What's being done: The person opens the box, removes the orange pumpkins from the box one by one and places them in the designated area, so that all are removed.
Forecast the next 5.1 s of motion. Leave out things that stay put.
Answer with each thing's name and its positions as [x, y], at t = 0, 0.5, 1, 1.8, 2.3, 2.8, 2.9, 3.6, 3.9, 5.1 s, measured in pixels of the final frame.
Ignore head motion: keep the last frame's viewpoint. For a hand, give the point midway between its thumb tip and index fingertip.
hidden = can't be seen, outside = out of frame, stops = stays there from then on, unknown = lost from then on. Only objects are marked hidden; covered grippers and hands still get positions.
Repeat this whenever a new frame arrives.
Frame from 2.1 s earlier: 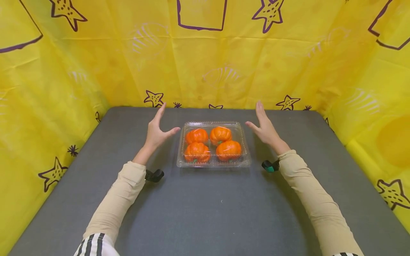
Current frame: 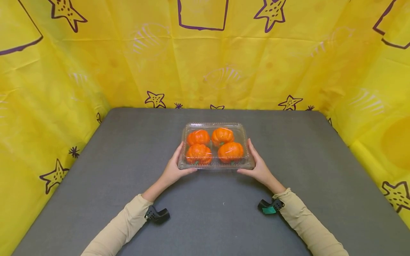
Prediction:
right hand: [242, 157] [244, 155] [243, 155] [243, 155] [243, 155] [243, 155] [244, 154] [250, 136] [249, 121] [238, 117]

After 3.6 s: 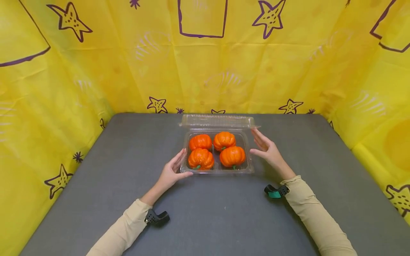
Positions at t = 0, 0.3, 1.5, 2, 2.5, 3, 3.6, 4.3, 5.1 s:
right hand: [250, 139] [249, 125] [239, 121] [239, 125] [241, 122] [252, 112] [253, 133] [240, 154] [237, 158]

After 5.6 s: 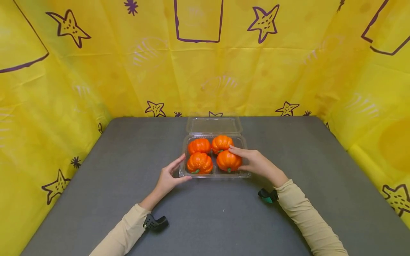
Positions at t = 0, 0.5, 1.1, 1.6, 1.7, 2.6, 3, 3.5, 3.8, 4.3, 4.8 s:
small orange pumpkin: [229, 161] [231, 159] [233, 157] [234, 158] [234, 158] [239, 151] [245, 145] [253, 141] [256, 140] [262, 142] [262, 146]
right hand: [232, 162] [235, 160] [236, 156] [237, 158] [238, 157] [244, 148] [251, 142] [260, 138] [264, 138] [268, 140] [267, 143]

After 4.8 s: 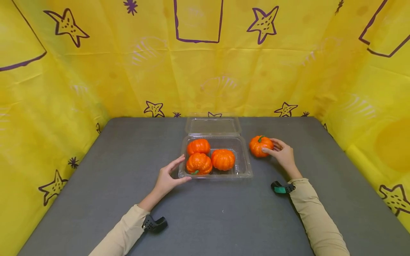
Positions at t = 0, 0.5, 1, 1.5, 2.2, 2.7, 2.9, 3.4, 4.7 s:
right hand: [266, 144] [267, 145] [268, 145] [272, 139] [263, 134] [247, 146] [243, 150] [235, 157] [226, 167]

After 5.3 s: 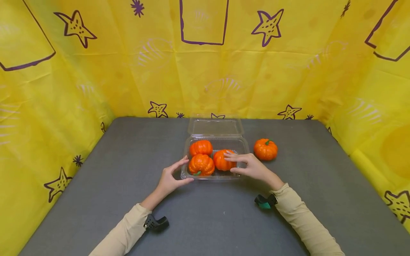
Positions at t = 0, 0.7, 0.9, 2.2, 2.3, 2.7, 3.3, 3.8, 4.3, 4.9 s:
small orange pumpkin: [225, 160] [224, 157] [224, 155] [226, 158] [228, 157] [230, 154] [246, 148] [269, 143] [289, 140] [297, 147]
right hand: [226, 166] [224, 162] [224, 160] [228, 158] [229, 158] [233, 153] [251, 148] [276, 142] [297, 141] [303, 146]

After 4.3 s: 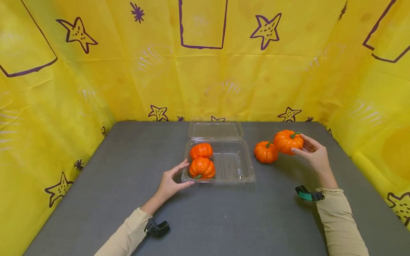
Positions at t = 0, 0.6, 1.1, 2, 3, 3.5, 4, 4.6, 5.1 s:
small orange pumpkin: [288, 142] [296, 149] [295, 153] stops
right hand: [297, 142] [303, 148] [301, 153] [305, 149] [249, 137] [205, 161] [204, 169] [204, 171] [206, 167]

